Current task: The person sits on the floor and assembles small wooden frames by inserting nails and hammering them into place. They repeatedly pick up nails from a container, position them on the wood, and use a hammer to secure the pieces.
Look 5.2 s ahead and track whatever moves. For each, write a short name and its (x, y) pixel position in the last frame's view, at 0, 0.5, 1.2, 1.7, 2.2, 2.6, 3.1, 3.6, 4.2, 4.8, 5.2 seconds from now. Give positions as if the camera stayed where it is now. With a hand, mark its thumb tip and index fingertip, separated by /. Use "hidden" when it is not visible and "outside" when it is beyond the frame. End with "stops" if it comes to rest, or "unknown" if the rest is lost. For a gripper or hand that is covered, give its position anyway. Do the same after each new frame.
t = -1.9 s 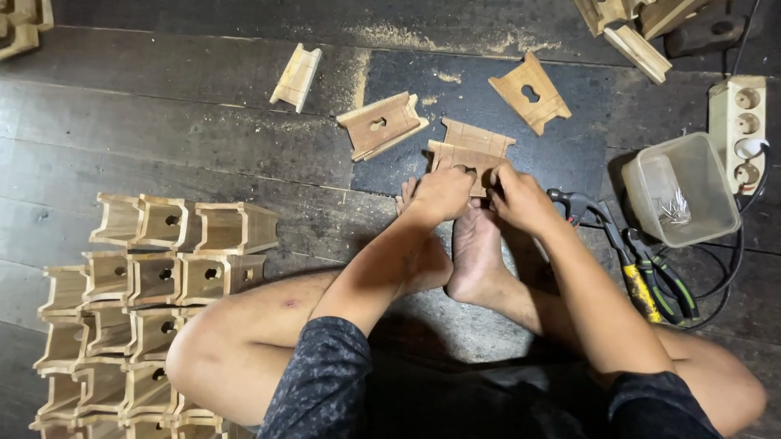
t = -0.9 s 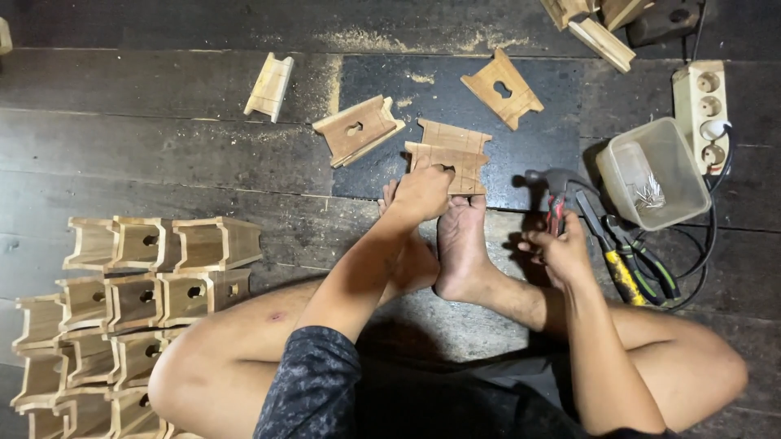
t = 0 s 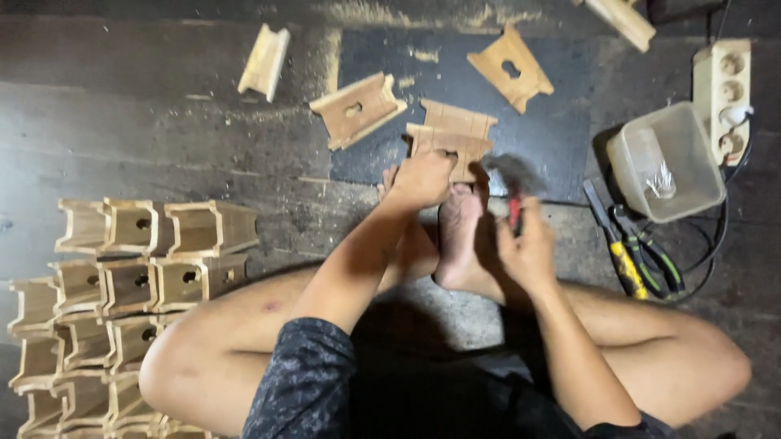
claw hammer with red and black handle: (515, 195) (528, 201) (505, 197) (506, 197) (505, 205) (493, 208) (494, 195) (498, 200) (541, 209) (551, 227) (551, 227)
left hand: (447, 184)/(448, 172) (447, 183)/(448, 174) (450, 191)/(449, 178) (449, 186)/(448, 173) (445, 183)/(445, 176) (445, 177)/(448, 181) (443, 180)/(446, 172) (440, 187)/(444, 177) (446, 181)/(450, 165) (413, 177)/(413, 160) (407, 173)/(414, 163)
right hand: (500, 222)/(511, 211) (513, 226)/(538, 197) (495, 225)/(508, 202) (492, 224)/(504, 203) (492, 227)/(500, 223) (486, 229)/(492, 212) (488, 221)/(491, 194) (494, 228)/(494, 205) (527, 234)/(556, 199) (669, 185)/(666, 162) (654, 182)/(640, 174)

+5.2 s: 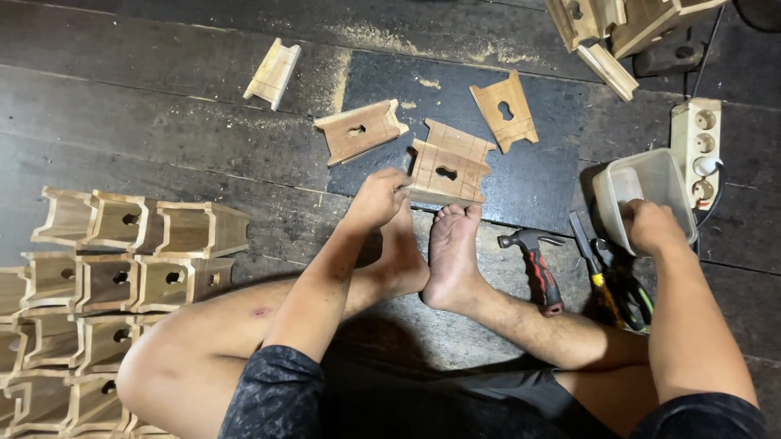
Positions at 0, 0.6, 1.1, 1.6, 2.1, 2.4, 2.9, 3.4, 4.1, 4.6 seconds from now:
claw hammer with red and black handle: (537, 265) (537, 265) (537, 265) (537, 265) (537, 265) (537, 265) (537, 265) (537, 265) (533, 256) (451, 220)
small metal nail: hidden hidden (639, 212) (635, 210) (515, 203) (436, 198) (423, 193) (411, 189) hidden hidden
left hand: (405, 191)/(413, 182) (408, 196)/(406, 197) (414, 192)/(410, 174) (412, 195)/(407, 186) (412, 197)/(401, 195) (412, 193)/(403, 189) (414, 194)/(402, 191) (415, 196)/(403, 194) stops
right hand: (636, 219)/(623, 210) (642, 206)/(642, 207) (644, 210)/(658, 201) (633, 211)/(650, 199) (583, 200)/(607, 185) (453, 200)/(446, 188) (439, 191)/(438, 170) (430, 190)/(420, 172) (527, 277)/(541, 273) (436, 243)/(448, 208)

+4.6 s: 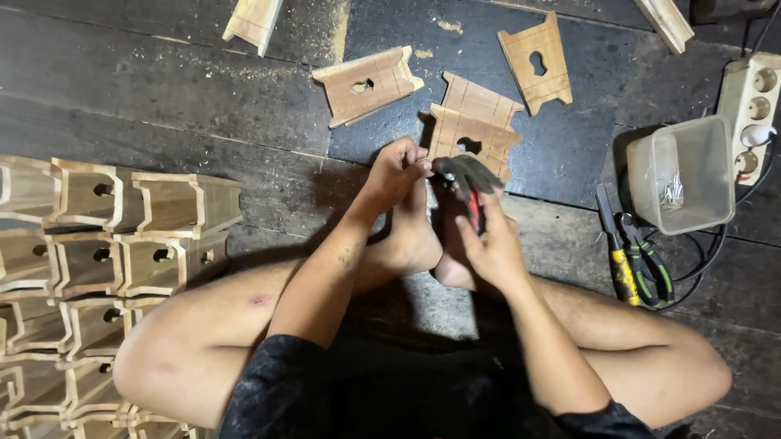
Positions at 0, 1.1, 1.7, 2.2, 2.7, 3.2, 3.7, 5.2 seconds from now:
claw hammer with red and black handle: (473, 198) (471, 195) (492, 190) (489, 198) (498, 201) (560, 245) stops
left hand: (430, 166)/(412, 166) (432, 169)/(414, 167) (431, 167)/(414, 166) (427, 164)/(412, 168) (431, 163)/(420, 156) (459, 144)/(445, 122) (463, 151)/(449, 129) (466, 151)/(455, 121)
right hand: (456, 223)/(471, 185) (458, 217)/(471, 191) (471, 214)/(488, 200) (472, 219)/(478, 217) (484, 230)/(500, 204) (625, 213)/(629, 200) (657, 186)/(654, 180) (538, 187)/(550, 180)

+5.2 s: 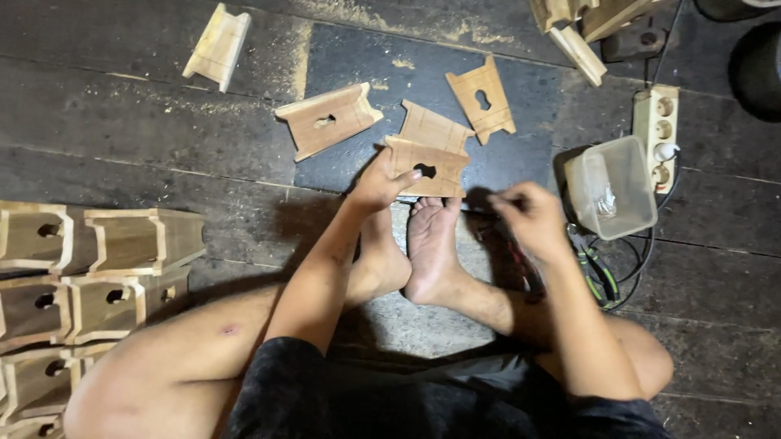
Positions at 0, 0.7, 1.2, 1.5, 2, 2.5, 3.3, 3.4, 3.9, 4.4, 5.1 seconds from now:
claw hammer with red and black handle: (520, 260) (513, 254) (509, 250) (506, 248) (511, 220) (466, 211) (459, 210) (462, 212) (464, 209) (472, 213) (540, 255)
partly assembled wooden frame with keyhole: (426, 169) (427, 165) (434, 162) (430, 166) (426, 166) (427, 165) (426, 164) (420, 172) (426, 163) (422, 166) (410, 157)
left hand: (426, 172)/(414, 146) (425, 173)/(407, 160) (426, 179)/(412, 161) (429, 172)/(418, 149) (421, 168)/(405, 153) (424, 168)/(406, 152) (417, 170)/(404, 144) (418, 183)/(409, 148) (425, 174)/(412, 135) (427, 176)/(406, 135) (405, 166)/(384, 134)
right hand: (494, 203)/(504, 196) (432, 186)/(444, 179) (436, 194)/(438, 181) (494, 262)/(529, 244) (484, 252)/(506, 228) (446, 235)/(451, 213) (453, 239)/(458, 234) (447, 239)/(458, 216) (449, 229)/(457, 208) (455, 241)/(469, 233) (513, 254)/(529, 232)

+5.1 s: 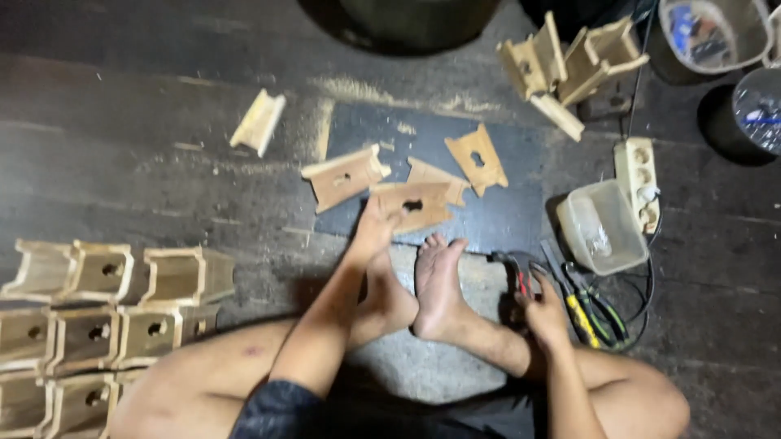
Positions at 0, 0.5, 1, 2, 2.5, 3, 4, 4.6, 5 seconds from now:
partly assembled wooden frame with keyhole: (414, 205) (507, 254) (563, 268) (584, 290) (562, 281) (540, 251) (434, 209) stops
plain notched wooden panel: (438, 179) (438, 179) (446, 181) (432, 202) (438, 214) (443, 225) hidden (435, 232) (433, 232)
left hand: (409, 212)/(391, 187) (496, 291)/(485, 263) (426, 197)/(449, 171) (406, 204)/(437, 177) (485, 193)/(453, 212) (410, 223)/(423, 217) (407, 232)/(397, 214) (404, 231)/(397, 225) (404, 231)/(397, 222)
right hand: (515, 291)/(529, 271) (502, 258)/(503, 256) (564, 289)/(587, 259) (587, 324)/(619, 295) (563, 316)/(604, 287) (521, 282)/(569, 238) (459, 234)/(461, 220) (466, 235)/(470, 224) (464, 236)/(466, 227)

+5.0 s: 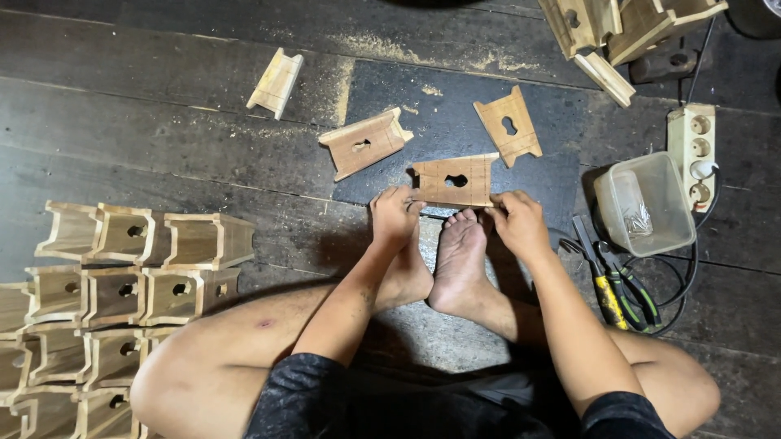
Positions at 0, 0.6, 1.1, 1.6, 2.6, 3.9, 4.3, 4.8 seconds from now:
left hand: (425, 203)/(418, 193) (457, 212)/(460, 193) (458, 212)/(458, 195) (451, 209)/(458, 197) (451, 213)/(453, 200) (452, 210)/(452, 203) (449, 212)/(455, 200) (449, 210)/(457, 197)
right hand: (489, 210)/(492, 200) (496, 211)/(498, 205) (495, 211)/(498, 206) (638, 214)/(640, 204) (636, 219)/(636, 214) (525, 210)/(517, 206) (501, 205)/(501, 197) (495, 203)/(484, 189)

